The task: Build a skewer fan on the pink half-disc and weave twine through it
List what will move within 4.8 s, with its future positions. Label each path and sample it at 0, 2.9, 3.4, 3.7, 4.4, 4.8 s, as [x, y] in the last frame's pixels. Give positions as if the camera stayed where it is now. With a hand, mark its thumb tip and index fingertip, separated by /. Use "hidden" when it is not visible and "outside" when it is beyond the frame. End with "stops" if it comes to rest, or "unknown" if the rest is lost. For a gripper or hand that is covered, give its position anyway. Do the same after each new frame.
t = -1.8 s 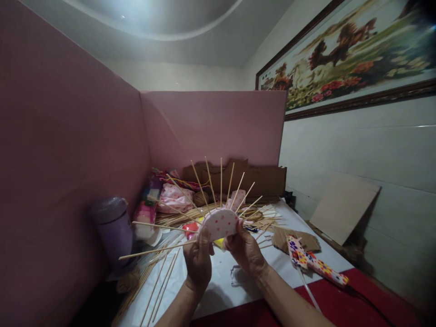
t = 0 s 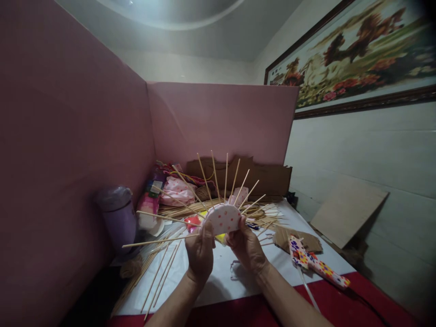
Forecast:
pink dotted half-disc with skewers: [222, 220] [233, 231] [220, 220] [226, 222] [218, 223] [210, 213]
left hand: [208, 224]/[214, 246] [235, 241]/[236, 224] [218, 228]/[219, 214] [223, 232]/[225, 218] [224, 224]/[223, 216] [210, 216]/[206, 213]

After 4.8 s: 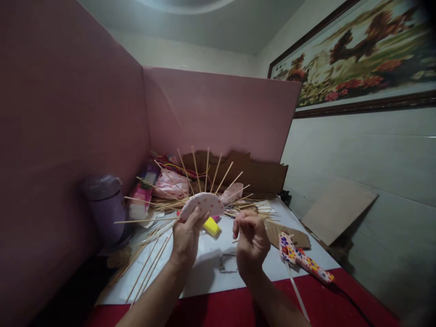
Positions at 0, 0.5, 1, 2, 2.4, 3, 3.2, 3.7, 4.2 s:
pink dotted half-disc with skewers: [202, 206] [208, 217] [209, 221] [212, 219] [211, 219] [213, 220] stops
left hand: [202, 209]/[198, 207] [205, 214]/[205, 222] unknown
right hand: [241, 220]/[239, 231] [205, 240]/[205, 249] [223, 214]/[221, 222] [225, 212]/[219, 221] [224, 212]/[218, 222] [224, 213]/[218, 222] [224, 213]/[222, 221] [241, 205]/[240, 213] [243, 203]/[238, 213]

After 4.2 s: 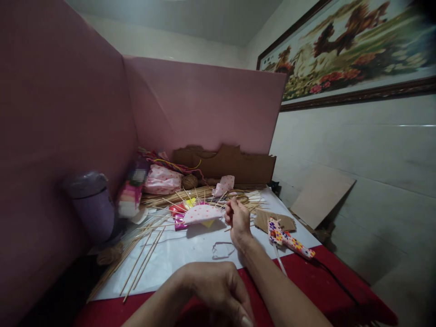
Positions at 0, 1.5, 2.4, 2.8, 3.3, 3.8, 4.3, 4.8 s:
pink dotted half-disc with skewers: [203, 213] [203, 213] [208, 204] [204, 203] [205, 203] [210, 200] [211, 200] [206, 199]
left hand: [257, 324]/outside [196, 218]/[198, 218] [201, 208]/[198, 205] [196, 205]/[193, 202] [198, 207]/[196, 202] [202, 207]/[200, 207] [199, 205]/[202, 210] [193, 201]/[197, 203]
right hand: [233, 193]/[229, 204] [238, 197]/[231, 211] [218, 201]/[221, 204] [219, 200]/[219, 205] [221, 201]/[220, 201] [226, 197]/[226, 201] [230, 198]/[226, 200] [222, 200]/[225, 203]

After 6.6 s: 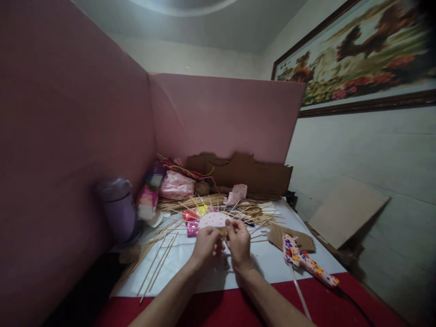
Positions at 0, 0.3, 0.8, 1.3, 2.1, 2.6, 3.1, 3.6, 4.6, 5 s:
small bundle of jute twine: [129, 253] [129, 253] [129, 253] [162, 245] [211, 232] [215, 231] [214, 232] [213, 231] [213, 233] [213, 228]
left hand: [222, 234]/[222, 239] [222, 231]/[221, 240] [218, 231]/[220, 235] [159, 251]/[163, 249] [217, 229]/[216, 229] [212, 228]/[217, 228] [208, 227]/[211, 225] [212, 231]/[212, 220] [212, 227]/[213, 222] [214, 231]/[210, 220]
right hand: [227, 219]/[228, 227] [228, 221]/[225, 231] [224, 224]/[223, 234] [225, 224]/[223, 234] [219, 227]/[217, 215] [226, 217]/[220, 222] [228, 215]/[225, 223] [214, 228]/[213, 226] [223, 222]/[221, 228] [218, 229]/[214, 227]

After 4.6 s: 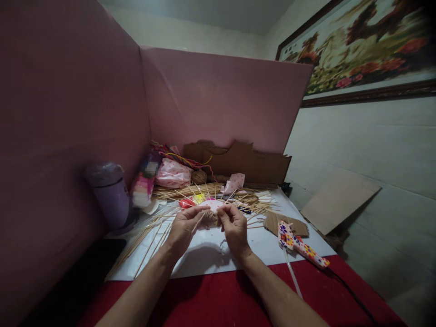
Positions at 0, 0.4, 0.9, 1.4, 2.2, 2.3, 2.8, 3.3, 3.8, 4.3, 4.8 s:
small bundle of jute twine: [209, 219] [209, 214] [207, 211] [206, 210] [210, 212] [210, 213] [208, 221] [206, 221] [207, 219] [198, 230] [215, 241]
left hand: [209, 213]/[210, 208] [210, 217]/[207, 206] [210, 217]/[205, 212] [206, 217]/[207, 214] [209, 214]/[202, 213] [207, 214]/[201, 212] [208, 222]/[208, 224] [196, 220]/[201, 223] [198, 207]/[195, 213] [192, 205]/[189, 206] [217, 236]/[217, 226]
right hand: [220, 208]/[218, 214] [214, 215]/[211, 212] [212, 220]/[212, 227] [210, 220]/[209, 220] [216, 218]/[214, 221] [214, 217]/[214, 220] [213, 220]/[213, 226] [212, 220]/[212, 225] [204, 226]/[203, 212] [200, 227]/[200, 222] [222, 203]/[221, 209]

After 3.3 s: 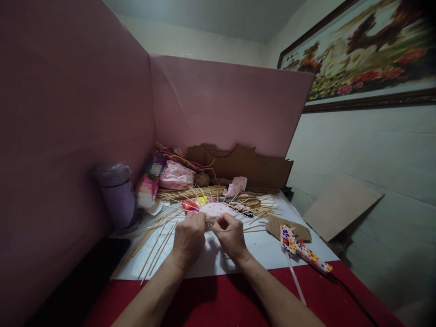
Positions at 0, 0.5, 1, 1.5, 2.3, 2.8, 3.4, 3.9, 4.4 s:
small bundle of jute twine: [209, 223] [211, 220] [202, 231] [219, 243] [210, 225] [217, 224] [203, 215] [197, 217] [201, 219]
left hand: [199, 221]/[204, 225] [203, 209]/[200, 215] [196, 206]/[194, 207] [221, 238]/[221, 228] [216, 218]/[212, 225] [216, 225]/[217, 220] [205, 214]/[203, 210] [199, 211]/[193, 210] [202, 209]/[199, 209]
right hand: [215, 222]/[215, 227] [208, 228]/[207, 213] [203, 229]/[204, 224] [226, 205]/[225, 211] [213, 217]/[213, 219] [225, 206]/[225, 220] [250, 196]/[244, 207] [280, 197]/[269, 204] [209, 221]/[208, 225]

